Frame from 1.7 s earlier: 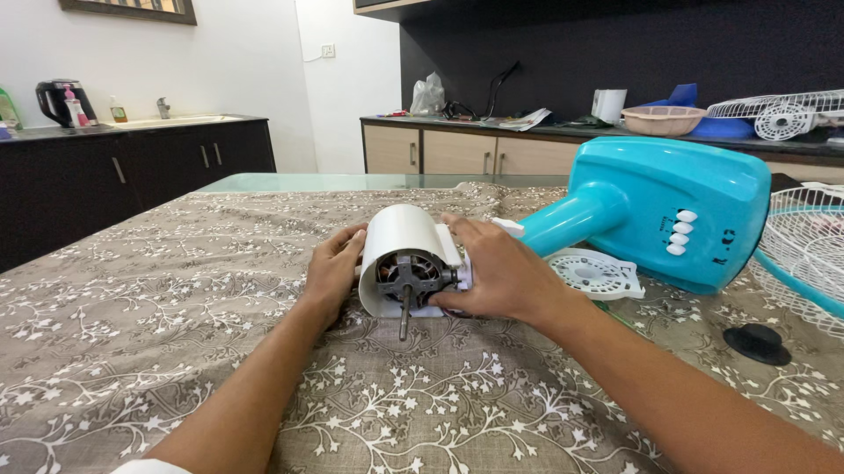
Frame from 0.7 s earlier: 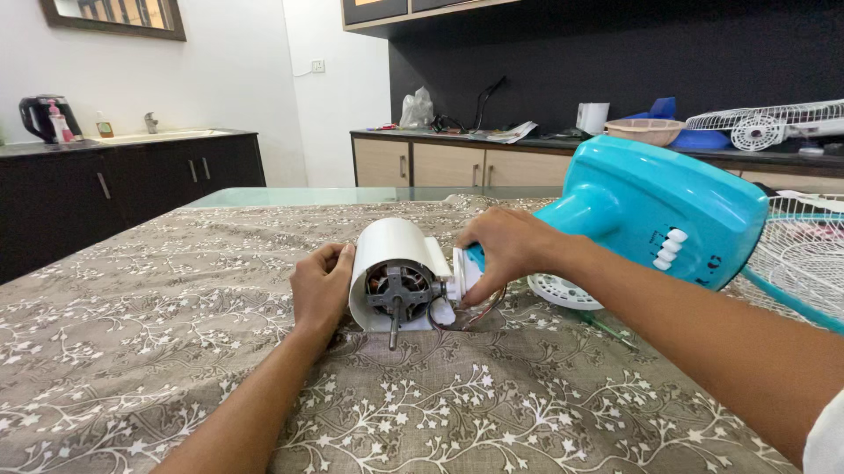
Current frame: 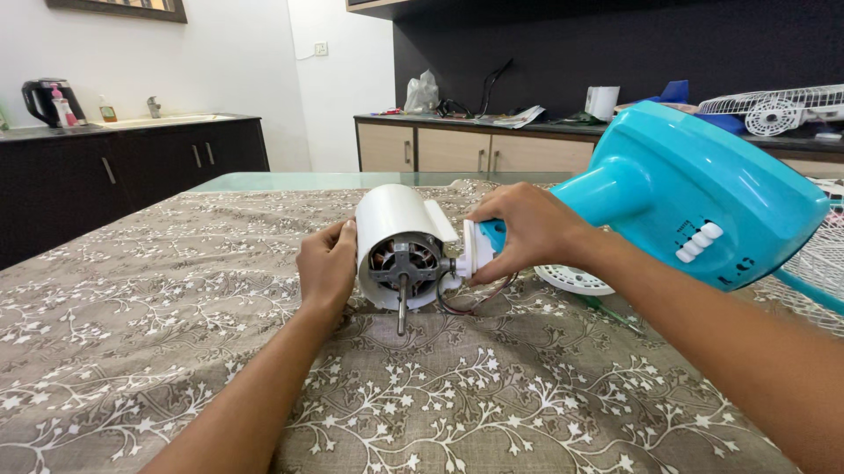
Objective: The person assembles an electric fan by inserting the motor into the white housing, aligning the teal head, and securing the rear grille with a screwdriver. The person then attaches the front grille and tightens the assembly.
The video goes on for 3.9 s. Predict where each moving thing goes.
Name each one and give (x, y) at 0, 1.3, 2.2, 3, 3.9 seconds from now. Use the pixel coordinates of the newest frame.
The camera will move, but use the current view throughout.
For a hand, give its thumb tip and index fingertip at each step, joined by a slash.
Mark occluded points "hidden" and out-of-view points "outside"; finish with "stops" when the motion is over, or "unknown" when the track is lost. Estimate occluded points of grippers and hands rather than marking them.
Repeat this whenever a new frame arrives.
teal fan stand with base: (653, 200) (671, 191) (639, 209) stops
left hand: (348, 227)/(357, 224) (364, 228)/(366, 241) (366, 239)/(359, 245) (419, 315)/(383, 207) (411, 288)/(381, 207)
right hand: (479, 285)/(471, 232) (484, 277)/(461, 216) (498, 278)/(475, 198) (486, 287)/(481, 243) (555, 298)/(552, 249)

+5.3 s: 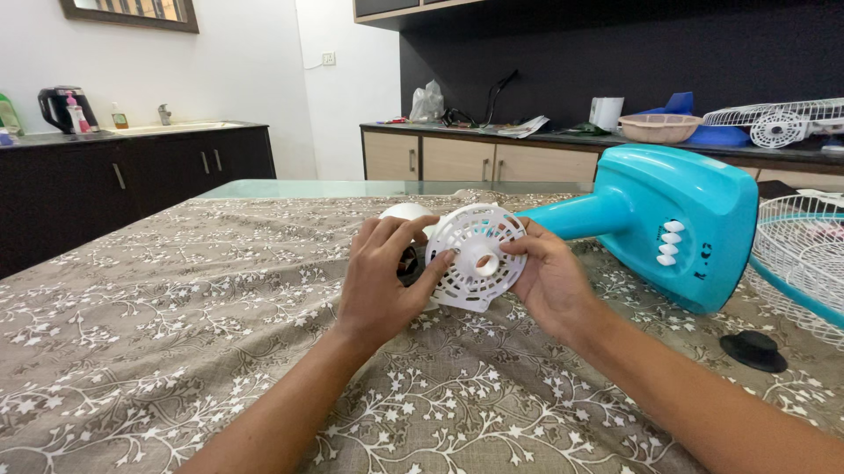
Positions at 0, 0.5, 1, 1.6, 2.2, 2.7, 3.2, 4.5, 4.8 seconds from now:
teal fan stand with base: (638, 219) (638, 219) (638, 219) (638, 219) (638, 219) (638, 219) (638, 219) (692, 216) (681, 210)
white motor housing with motor: (409, 234) (409, 234) (409, 234) (409, 234) (418, 255) (415, 256) (419, 257) (411, 237) (410, 238)
round white perforated motor cover: (477, 257) (468, 255) (417, 226) (448, 244) (527, 212) (526, 306) (522, 347) stops
left hand: (451, 257)/(432, 221) (448, 251)/(422, 253) (388, 219)/(389, 230) (433, 240)/(421, 239) (407, 283)/(401, 212) (422, 276)/(386, 216) (426, 281)/(375, 221) (403, 231)/(374, 196) (402, 227)/(371, 201)
right hand: (507, 244)/(501, 227) (497, 244)/(487, 220) (454, 286)/(487, 195) (442, 306)/(465, 202) (498, 261)/(563, 172) (561, 351)/(513, 271) (529, 277)/(524, 234) (550, 261)/(527, 204) (542, 268)/(527, 220)

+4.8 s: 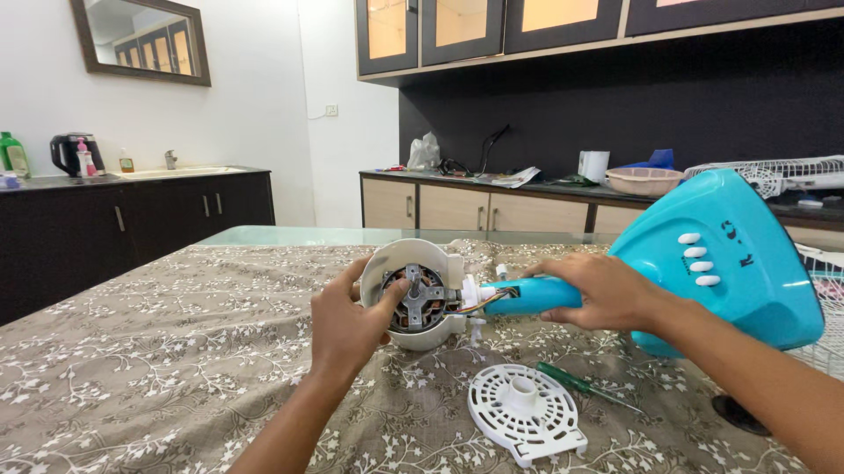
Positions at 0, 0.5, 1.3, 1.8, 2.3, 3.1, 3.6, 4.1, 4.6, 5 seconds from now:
teal fan stand with base: (670, 273) (663, 263) (672, 290) stops
white motor housing with motor: (413, 294) (410, 290) (413, 293) (418, 291) (416, 291) (400, 297) (414, 336) (416, 336) (420, 328) (422, 331)
round white perforated motor cover: (524, 408) (524, 408) (524, 408) (518, 409) (503, 381) (453, 267) (415, 279) (414, 278) (415, 283) (417, 286)
left hand: (405, 284)/(375, 257) (399, 287)/(383, 266) (403, 292)/(393, 268) (405, 287)/(393, 260) (404, 288)/(391, 262) (401, 285)/(391, 261) (396, 287)/(388, 254) (391, 289)/(397, 274) (391, 282)/(379, 241) (391, 281)/(378, 242)
right hand: (541, 323)/(525, 275) (540, 318)/(517, 272) (509, 359)/(514, 340) (487, 445)/(477, 371) (508, 440)/(461, 336) (441, 327)/(465, 187) (407, 350)/(426, 218) (414, 343)/(452, 242) (451, 327)/(446, 248) (451, 323)/(436, 257)

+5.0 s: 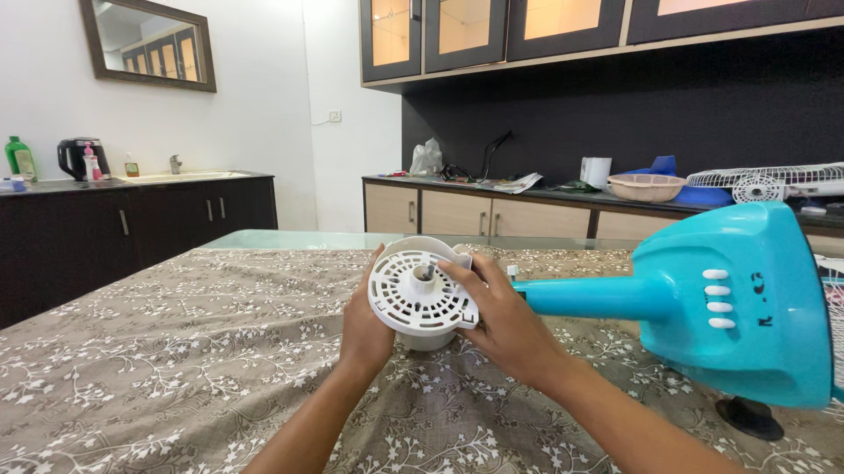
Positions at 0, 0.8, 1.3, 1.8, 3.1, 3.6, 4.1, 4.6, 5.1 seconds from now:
white motor housing with motor: (425, 333) (428, 327) (428, 324) (425, 317) (425, 314) (425, 316) (424, 321) (433, 323) (426, 314)
round white perforated motor cover: (421, 288) (429, 284) (428, 268) (425, 254) (417, 248) (415, 256) (417, 260) (422, 266) (429, 265)
left hand: (394, 283)/(381, 244) (435, 319)/(394, 262) (436, 317)/(394, 259) (436, 308)/(397, 259) (400, 266)/(386, 256) (400, 272)/(391, 262) (410, 268)/(398, 256) (431, 276)/(395, 226) (440, 244)/(419, 212)
right hand: (454, 325)/(440, 260) (465, 307)/(449, 264) (466, 310)/(455, 261) (438, 303)/(445, 253) (437, 292)/(465, 246) (447, 301)/(455, 239) (453, 302)/(455, 242) (459, 307)/(460, 247) (462, 301)/(461, 247)

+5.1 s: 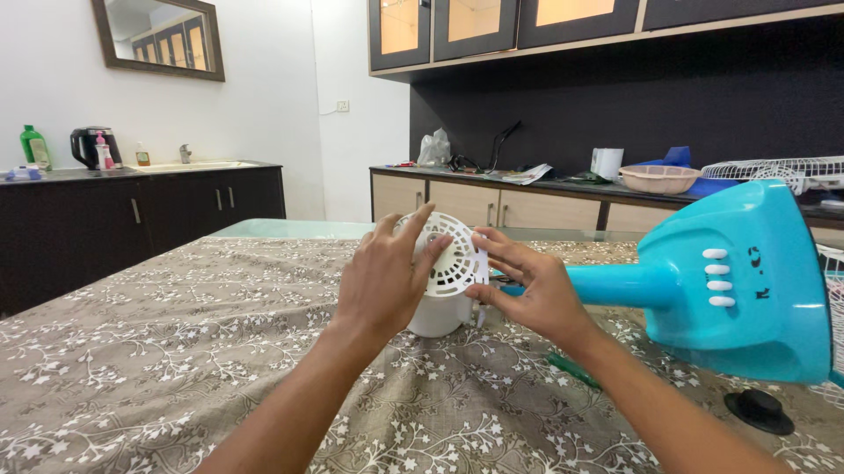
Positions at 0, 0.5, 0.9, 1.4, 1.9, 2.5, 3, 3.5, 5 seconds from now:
round white perforated motor cover: (438, 255) (438, 251) (436, 248) (432, 245) (426, 244) (422, 243) (424, 242) (426, 240) (433, 242)
left hand: (449, 235)/(428, 202) (439, 221)/(429, 216) (435, 214)/(429, 208) (426, 210)/(425, 243) (429, 224)/(418, 219) (392, 231)/(390, 224) (394, 230)/(400, 236) (398, 230)/(400, 235) (415, 229)/(411, 230)
right hand: (471, 293)/(471, 238) (472, 288)/(471, 236) (468, 283)/(465, 234) (461, 281)/(460, 235) (453, 281)/(461, 233) (448, 281)/(454, 224) (447, 281)/(455, 218) (449, 278)/(458, 219) (462, 276)/(467, 218)

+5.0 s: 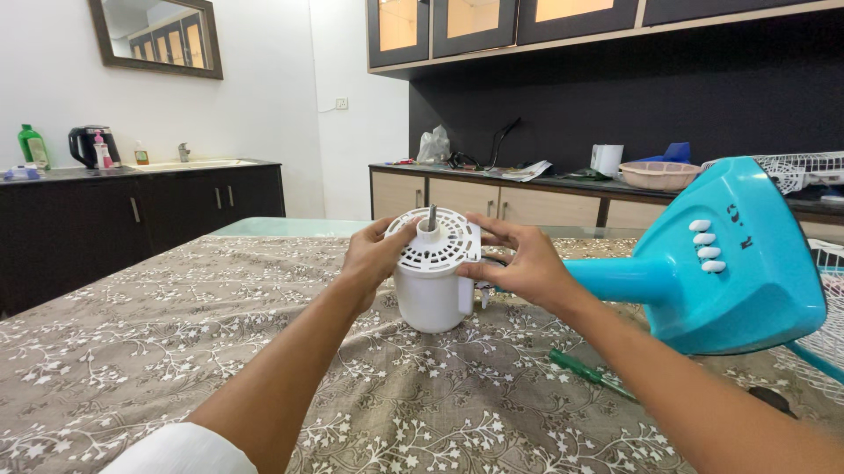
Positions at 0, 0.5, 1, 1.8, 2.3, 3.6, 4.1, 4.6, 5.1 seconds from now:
round white perforated motor cover: (433, 240) (435, 239) (435, 241) (436, 244) (436, 244) (438, 248) (439, 252) (432, 256) (434, 258)
left hand: (414, 227)/(410, 228) (415, 219)/(413, 228) (416, 219)/(417, 230) (420, 217)/(422, 224) (421, 217)/(421, 226) (429, 221)/(434, 223) (450, 218)/(454, 225) stops
right hand: (462, 273)/(466, 216) (463, 275)/(469, 216) (471, 271)/(474, 220) (469, 232)/(472, 246) (466, 227)/(458, 231) (474, 239)/(473, 246) (480, 240)/(474, 246) (488, 247)/(475, 242) (482, 247)/(477, 239)

